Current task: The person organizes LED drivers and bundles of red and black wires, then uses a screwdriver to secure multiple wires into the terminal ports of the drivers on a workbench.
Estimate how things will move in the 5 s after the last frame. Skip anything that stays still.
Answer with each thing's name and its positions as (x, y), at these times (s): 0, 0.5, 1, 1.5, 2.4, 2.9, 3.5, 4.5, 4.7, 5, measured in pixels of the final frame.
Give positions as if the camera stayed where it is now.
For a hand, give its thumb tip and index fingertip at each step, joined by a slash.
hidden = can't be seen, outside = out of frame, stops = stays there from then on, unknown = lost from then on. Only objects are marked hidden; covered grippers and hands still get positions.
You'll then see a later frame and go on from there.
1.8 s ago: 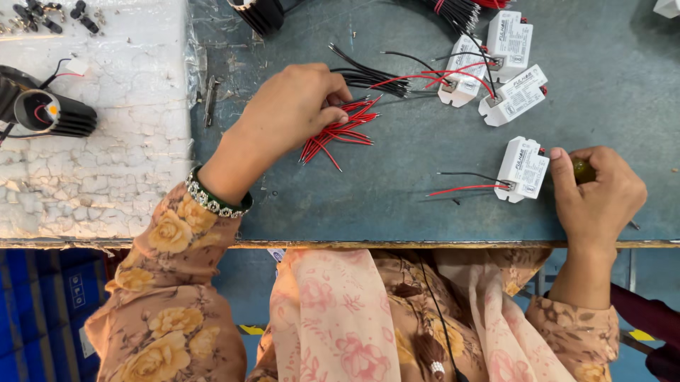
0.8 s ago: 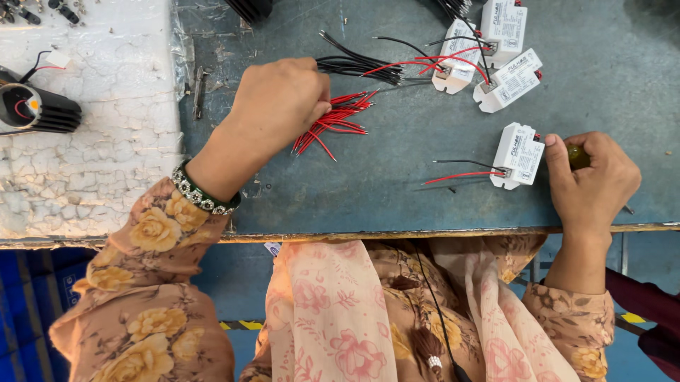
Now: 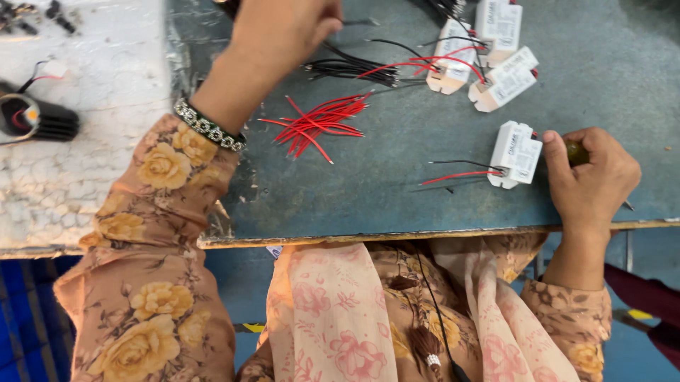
yellow-handled screwdriver: (578, 155) (579, 158) (559, 193) (608, 155) (600, 134) (598, 126) (603, 103) (612, 168) (604, 165) (605, 168)
white LED driver with wires: (515, 155) (515, 155) (535, 159) (580, 119) (584, 104) (581, 99) (586, 85) (583, 112) stops
white LED driver with wires: (505, 80) (505, 80) (505, 80) (536, 85) (538, 88) (535, 86) (559, 64) (556, 92) stops
white LED driver with wires: (498, 28) (498, 28) (498, 28) (503, 42) (511, 69) (505, 69) (535, 54) (524, 72) stops
white LED driver with wires: (453, 57) (453, 57) (453, 57) (518, 3) (478, 64) (473, 56) (511, 63) (489, 59) stops
bunch of loose black wires: (353, 69) (355, 69) (377, 46) stops
right hand: (551, 137)/(569, 151) (554, 145)/(571, 155) (520, 172)/(575, 146) (561, 137)/(621, 106) (549, 133)/(600, 75) (538, 133)/(602, 63) (534, 114)/(594, 50) (590, 154)/(605, 147) (582, 150)/(599, 144) (580, 147)/(599, 142)

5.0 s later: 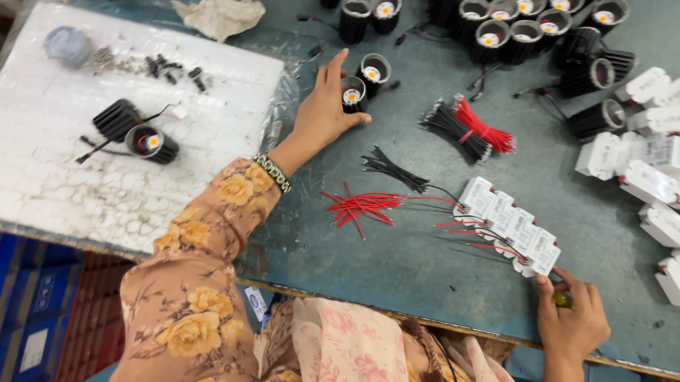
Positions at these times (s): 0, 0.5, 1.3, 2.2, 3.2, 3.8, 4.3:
yellow-handled screwdriver: (562, 300) (561, 308) (561, 304) (567, 307) (579, 290) (581, 298) (578, 293)
black cylindrical LED housing: (352, 94) (385, 28) (402, 16) outside hidden hidden hidden
black cylindrical LED housing: (373, 73) (400, 11) outside hidden hidden hidden hidden
black cylindrical LED housing: (489, 41) (489, 41) (489, 41) (489, 41) outside outside hidden
left hand: (368, 121)/(344, 51) (402, 39)/outside (419, 41)/outside outside (530, 7)/outside outside unknown
right hand: (542, 278)/(556, 278) (538, 282)/(556, 281) (541, 279)/(561, 278) (550, 280)/(571, 277) (559, 265)/(582, 264) (560, 270)/(587, 268) (557, 268)/(584, 263)

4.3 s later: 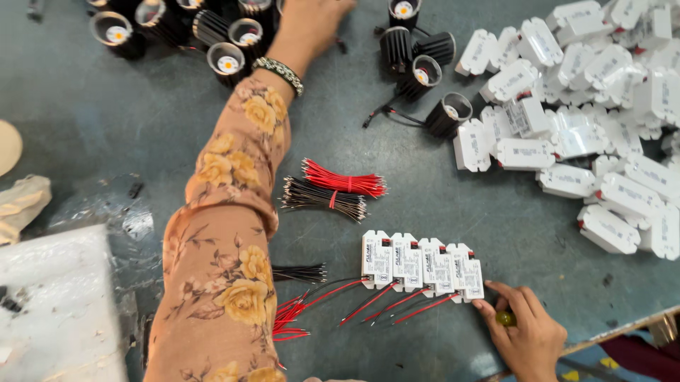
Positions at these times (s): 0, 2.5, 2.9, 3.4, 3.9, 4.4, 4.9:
yellow-handled screwdriver: (506, 317) (484, 296) (470, 302) (464, 293) (461, 265) (457, 274) (456, 321)
white LED driver with wires: (469, 275) (469, 275) (469, 275) (469, 275) (441, 274) (433, 290) (437, 327)
white LED driver with wires: (438, 267) (438, 267) (438, 267) (438, 267) (407, 262) (412, 273) (414, 314)
white LED driver with wires: (407, 262) (407, 262) (407, 262) (407, 262) (384, 258) (387, 267) (388, 306)
white LED driver with wires: (376, 259) (376, 259) (376, 259) (376, 259) (358, 252) (365, 261) (371, 304)
right hand: (476, 300)/(492, 283) (457, 281)/(472, 270) (450, 287)/(458, 282) (449, 283)/(457, 280) (445, 265)/(451, 252) (429, 278)/(434, 255) (426, 354)/(432, 280)

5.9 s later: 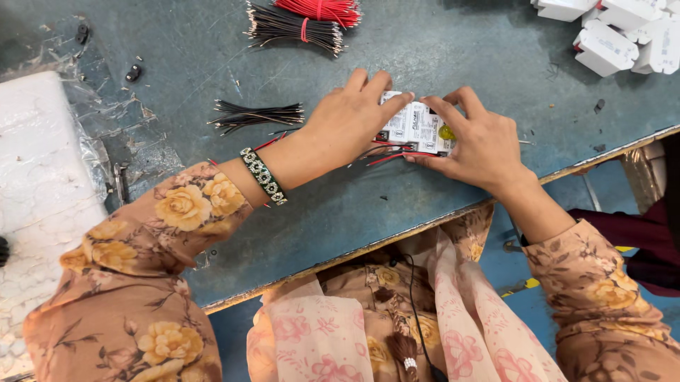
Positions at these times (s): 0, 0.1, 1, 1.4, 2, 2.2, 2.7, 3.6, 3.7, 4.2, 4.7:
yellow-handled screwdriver: (453, 134) (458, 130) outside (603, 78) (529, 111) (583, 130) (507, 160) (498, 149) (495, 149) (460, 173) (437, 219)
white LED driver with wires: (443, 132) (447, 125) (380, 18) stops
white LED driver with wires: (422, 126) (424, 121) (356, 8) stops
white LED driver with wires: (395, 119) (398, 112) outside stops
white LED driver: hidden hidden hidden hidden (415, 95) (384, 122) (358, 155) (345, 171) (345, 172) (339, 172) (348, 181)
white LED driver: hidden hidden hidden hidden (491, 136) (488, 132) (482, 126) (474, 135) (464, 140) (425, 177) (396, 185)
white LED driver: hidden hidden hidden hidden (434, 107) (415, 105) stops
white LED driver: hidden hidden hidden hidden (526, 81) (507, 95) stops
white LED driver: hidden hidden hidden hidden (406, 47) (393, 67) stops
right hand: (410, 161)/(426, 99) (413, 156)/(432, 92) outside (582, 67)/(601, 40) (500, 99)/(501, 67) (546, 103)/(547, 85) (483, 154)/(475, 120) (500, 154)/(464, 118) (476, 161)/(451, 119) (427, 189)/(442, 144) (395, 225)/(413, 204)

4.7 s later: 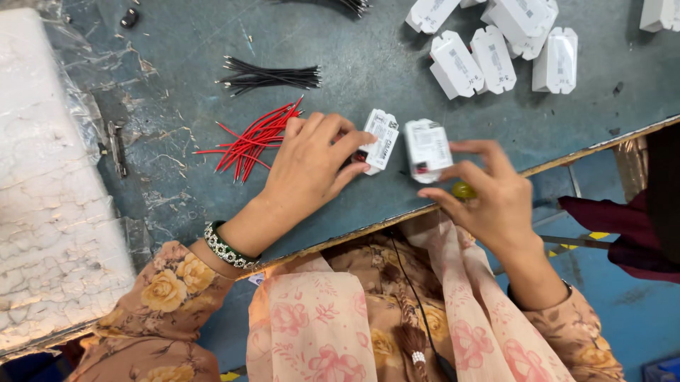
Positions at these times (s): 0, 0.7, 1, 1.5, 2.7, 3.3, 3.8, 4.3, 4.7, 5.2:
yellow-handled screwdriver: (465, 191) (465, 93) (474, 96) (491, 150) (596, 101) (587, 102) (556, 140) (559, 94) (643, 16) (614, 64)
white LED driver: (376, 141) (390, 144) (391, 150) (385, 148) hidden hidden hidden hidden (375, 128) (365, 104)
white LED driver: (427, 150) (425, 144) (426, 145) (426, 145) hidden hidden hidden (418, 151) (411, 132) (402, 111)
white LED driver: (456, 64) (451, 63) (454, 73) (489, 174) (432, 148) (429, 152) (414, 151) (438, 149) (436, 139) (432, 118)
white LED driver: (556, 60) (556, 60) (556, 60) (556, 60) (556, 60) (582, 70) (510, 116) (525, 45) outside (568, 15)
left hand: (365, 169)/(370, 141) (403, 187)/(412, 149) (387, 180)/(395, 147) (383, 174)/(388, 144) (423, 176)/(450, 136) (421, 178)/(444, 139) (410, 177)/(433, 138) (425, 191)/(449, 136) (411, 196)/(428, 162) (406, 169)/(415, 147)
right hand: (418, 193)/(442, 173) (436, 99)/(467, 58) (447, 103)/(462, 63) (469, 163)/(476, 150) (564, 90)/(594, 80) (562, 87)/(599, 75) (546, 126)/(533, 109) (580, 46)/(526, 65) outside (622, 12)/(563, 40)

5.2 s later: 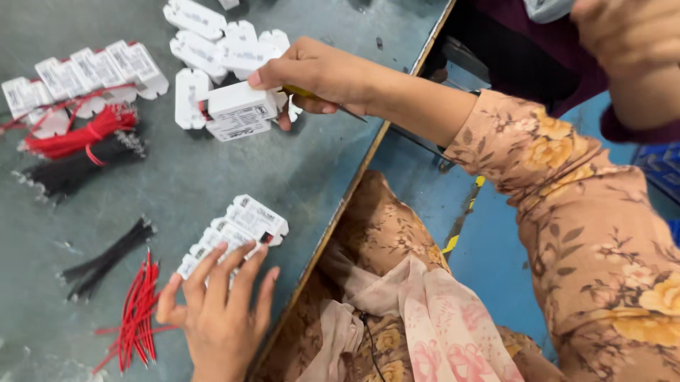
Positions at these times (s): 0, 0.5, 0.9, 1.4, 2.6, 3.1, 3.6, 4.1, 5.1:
yellow-handled screwdriver: (308, 94) (303, 158) (304, 188) (311, 218) (404, 172) (294, 242) (304, 230) (271, 186) (280, 232)
white LED driver: (199, 262) (210, 252) (209, 284) (194, 303) (198, 333) (193, 320) (184, 328) (181, 332) (174, 330)
white LED driver: (227, 240) (233, 242) hidden hidden (221, 303) (219, 292) (213, 299) (210, 302) (205, 299)
white LED driver: (257, 220) (257, 226) (260, 245) (239, 252) (242, 276) (249, 270) (243, 274) (242, 278) (239, 272)
white LED driver: (242, 109) (279, 188) (286, 211) (263, 238) (261, 251) (266, 242) (290, 250) (275, 237) (250, 230)
left hand: (273, 267)/(260, 251) (271, 268)/(258, 247) (310, 283)/(255, 240) (291, 256)/(226, 224) (239, 375)/(199, 356) (286, 288)/(254, 258) (269, 289)/(252, 261) (267, 289)/(254, 262) (263, 287)/(240, 261)
right hand: (262, 83)/(268, 111) (288, 167)/(299, 171) (283, 208)/(279, 183) (296, 255)/(269, 202) (385, 167)/(383, 174) (270, 259)/(255, 237) (297, 249)/(272, 243) (288, 214)/(247, 225) (260, 262)/(237, 215)

